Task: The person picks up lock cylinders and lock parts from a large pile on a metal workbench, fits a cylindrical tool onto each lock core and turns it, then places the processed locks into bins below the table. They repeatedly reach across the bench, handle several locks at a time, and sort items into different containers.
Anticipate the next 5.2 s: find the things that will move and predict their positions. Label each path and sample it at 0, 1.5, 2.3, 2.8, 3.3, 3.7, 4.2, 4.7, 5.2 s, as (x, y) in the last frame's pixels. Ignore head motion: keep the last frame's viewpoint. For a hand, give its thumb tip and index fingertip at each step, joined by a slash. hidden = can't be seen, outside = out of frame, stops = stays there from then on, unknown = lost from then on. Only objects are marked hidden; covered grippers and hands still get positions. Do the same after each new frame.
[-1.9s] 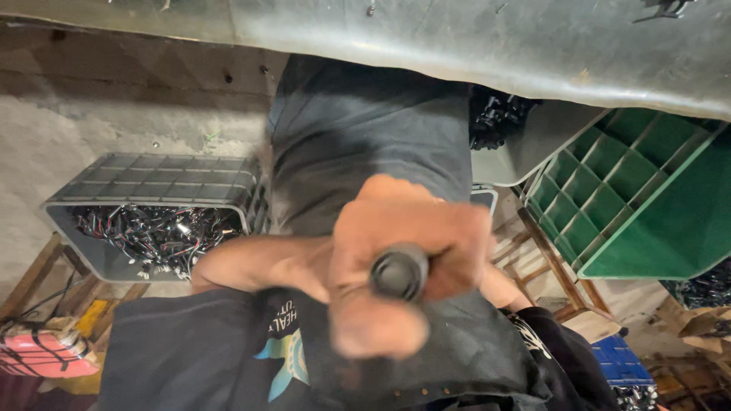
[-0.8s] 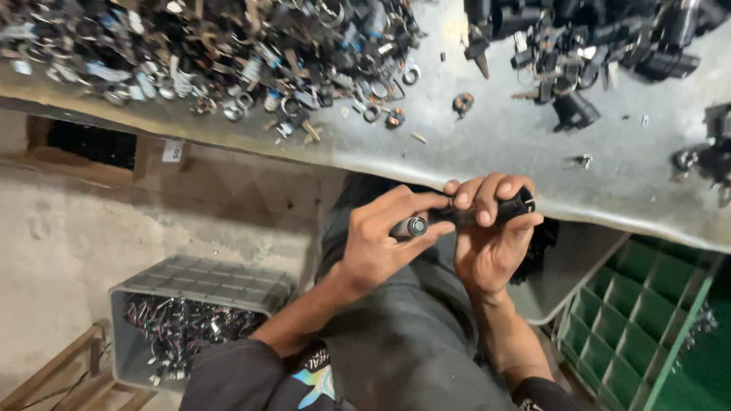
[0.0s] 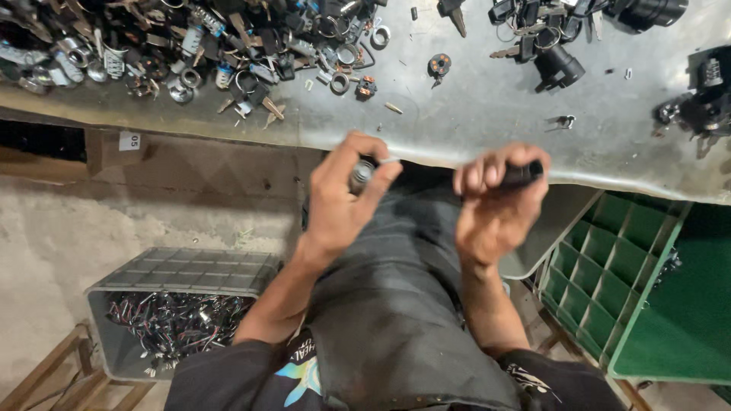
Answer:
grey-handled screwdriver: (362, 175) (348, 155) hidden hidden outside (507, 47) (485, 102) (407, 166) (384, 183)
black lock housing: (512, 176) (430, 136) (456, 133) (454, 129) (470, 143) (513, 149) (545, 195) (560, 226) hidden
black lock housing: (556, 67) (556, 67) (556, 67) (556, 67) (556, 67) (558, 69) (536, 77) (449, 139) (420, 162)
left hand: (398, 166)/(383, 158) (382, 155)/(366, 136) unknown
right hand: (530, 197)/(499, 167) (399, 133)/(406, 114) (428, 120)/(449, 96) (426, 118)/(445, 95) (447, 157)/(459, 120) (493, 154)/(539, 120) (515, 201)/(552, 185) (542, 209)/(572, 201) (448, 89)/(461, 76)

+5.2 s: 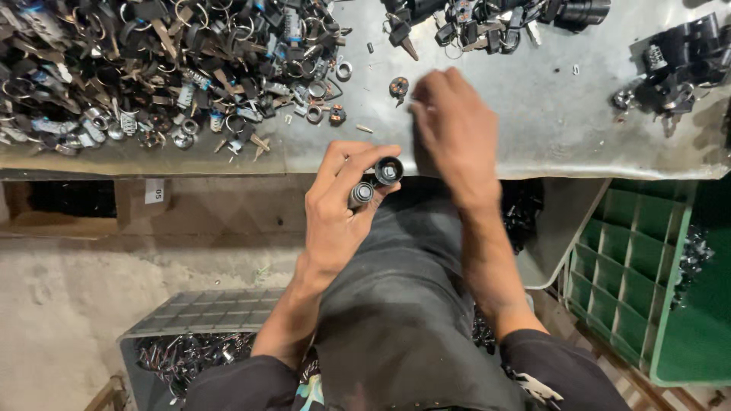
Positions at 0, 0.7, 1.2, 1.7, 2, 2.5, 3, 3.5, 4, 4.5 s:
grey-handled screwdriver: (361, 195) (376, 208) (252, 188) (338, 220) (352, 212) (368, 208) (376, 210) (354, 221) (291, 247) (368, 206)
black lock housing: (387, 171) (409, 191) (428, 230) (433, 260) (430, 261) (425, 263) (436, 253) (446, 242) (457, 231) (435, 164)
left hand: (394, 184)/(391, 150) (409, 199)/(400, 166) (235, 169)/(260, 168) (302, 234)/(377, 228) (332, 224)/(397, 220) (356, 220)/(402, 219) (370, 220)/(411, 232) (325, 235)/(387, 240) (363, 212)/(360, 212) (396, 188)/(384, 166)
right hand: (415, 107)/(424, 94) (422, 195)/(408, 147) (416, 249)/(420, 205) (424, 256)/(419, 242) (424, 260)/(419, 245) (421, 257)/(413, 239) (424, 269)/(417, 258) (449, 292)/(438, 263) (465, 243)/(444, 219) (462, 178)/(437, 133)

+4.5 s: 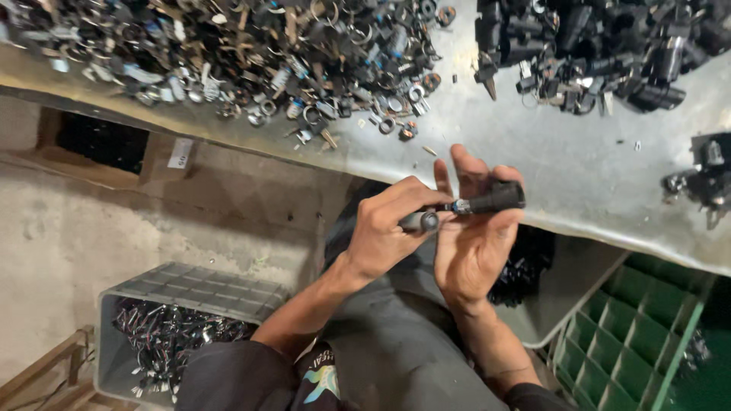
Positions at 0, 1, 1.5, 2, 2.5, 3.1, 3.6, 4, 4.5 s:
grey-handled screwdriver: (419, 223) (391, 191) (438, 200) (432, 195) (439, 189) (433, 194) (343, 273) (406, 269) (416, 217)
black lock housing: (497, 199) (518, 270) hidden hidden hidden hidden hidden hidden hidden
black lock housing: hidden hidden hidden hidden hidden (555, 39) (518, 264) (502, 260) (458, 262)
lock core with keys: hidden hidden hidden hidden hidden (516, 32) (475, 295) hidden hidden
left hand: (450, 212)/(445, 189) (430, 167)/(434, 161) (438, 206)/(460, 181) (434, 202)/(457, 179) (440, 192)/(461, 175) (447, 189)/(456, 183) (379, 267)/(390, 267) (444, 265)/(447, 263) (387, 208)/(424, 236)
right hand: (523, 218)/(504, 171) (503, 267)/(516, 259) (530, 221)/(545, 189) (455, 36)/outside (494, 124)/(526, 44) (529, 52)/(558, 23) (524, 297)/(519, 214) (502, 278)/(487, 238) (460, 273)/(447, 243)

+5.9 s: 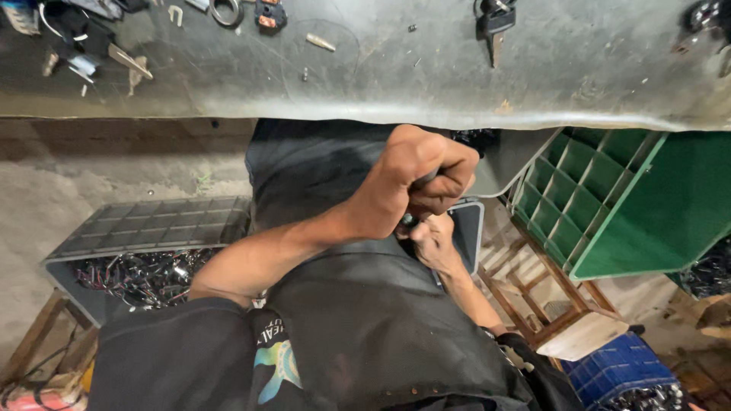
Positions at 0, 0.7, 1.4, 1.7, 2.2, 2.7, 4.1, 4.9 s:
grey-handled screwdriver: (423, 183) (370, 191) hidden (92, 96) outside (339, 106) outside (348, 106)
black lock housing: (409, 220) (474, 147) (474, 81) (461, 127) (458, 146) (470, 128) (482, 143) hidden
black lock housing: hidden outside outside outside outside (450, 79) hidden hidden
black ignition lock with keys: (496, 17) (496, 17) (496, 17) (496, 17) (496, 17) (496, 17) outside (455, 41)
left hand: (435, 130)/(417, 188) (415, 176)/(400, 147) unknown
right hand: (415, 230)/(407, 208) (506, 174)/(488, 110) (519, 101)/(483, 39) (454, 153)/(448, 97) (436, 160)/(455, 126) (424, 138)/(455, 112) (465, 141)/(506, 125) (439, 59)/(464, 13)

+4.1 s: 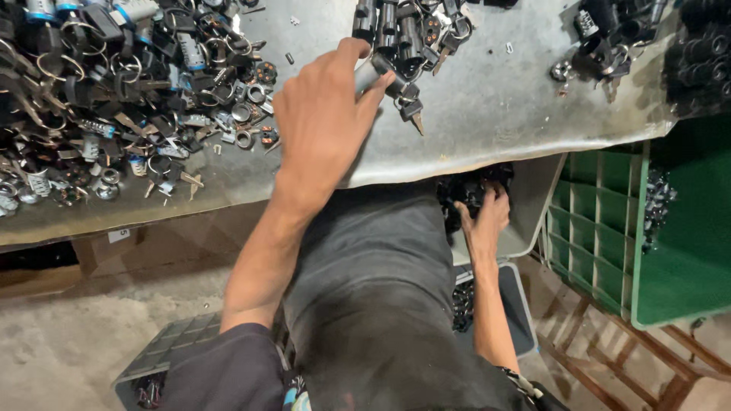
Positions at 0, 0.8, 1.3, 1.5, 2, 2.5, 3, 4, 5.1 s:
grey-handled screwdriver: (363, 78) (321, 177) (416, 63) (380, 69) (419, 58) (371, 85) (312, 123) (350, 137) (347, 124)
black ignition lock with keys: (394, 85) (392, 126) (446, 210) (451, 216) (470, 210) (481, 217) hidden hidden hidden
handful of keys and lock parts: hidden hidden hidden hidden hidden hidden hidden (432, 108) (443, 87)
left hand: (391, 77)/(364, 54) (348, 163)/(332, 154) (398, 60)/(417, 37) (368, 76)/(382, 52) (405, 46)/(414, 39) (366, 101)/(385, 72) (337, 113)/(336, 100) (362, 150)/(357, 102) (358, 133)/(350, 83)
right hand: (460, 201)/(489, 180) (389, 139)/(391, 109) (468, 215)/(437, 192) (439, 219)/(442, 199) (441, 207)/(448, 192) (470, 220)/(478, 206) (493, 311)/(513, 313) (407, 130)/(432, 90) (417, 105)/(440, 40)

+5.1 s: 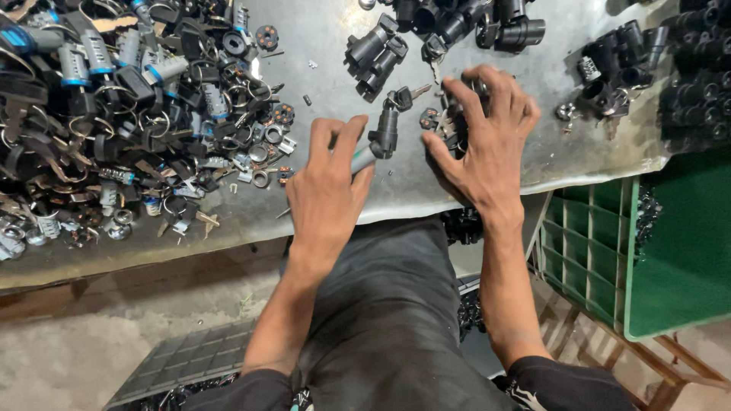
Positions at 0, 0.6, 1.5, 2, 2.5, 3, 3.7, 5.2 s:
grey-handled screwdriver: (360, 160) (345, 193) (374, 198) (363, 208) (356, 220) (398, 245) (398, 277) (402, 285)
black ignition lock with keys: (387, 128) (387, 128) (387, 128) (387, 128) (387, 128) (387, 128) (387, 128) (464, 165)
handful of keys and lock parts: (452, 123) (458, 117) (476, 117) (488, 95) (567, 80) (514, 49) hidden hidden
left hand: (370, 167)/(364, 122) (356, 202)/(354, 164) (378, 204)/(386, 182) (366, 215)/(373, 196) (363, 226)/(365, 206) (392, 252)/(396, 234) (399, 290)/(398, 268) (396, 295)/(408, 273)
right hand: (426, 138)/(450, 80) (433, 136)/(459, 84) (431, 125)/(502, 56) (481, 93)/(495, 82) (587, 32)/(569, 63) (534, 29)/(512, 22) unknown

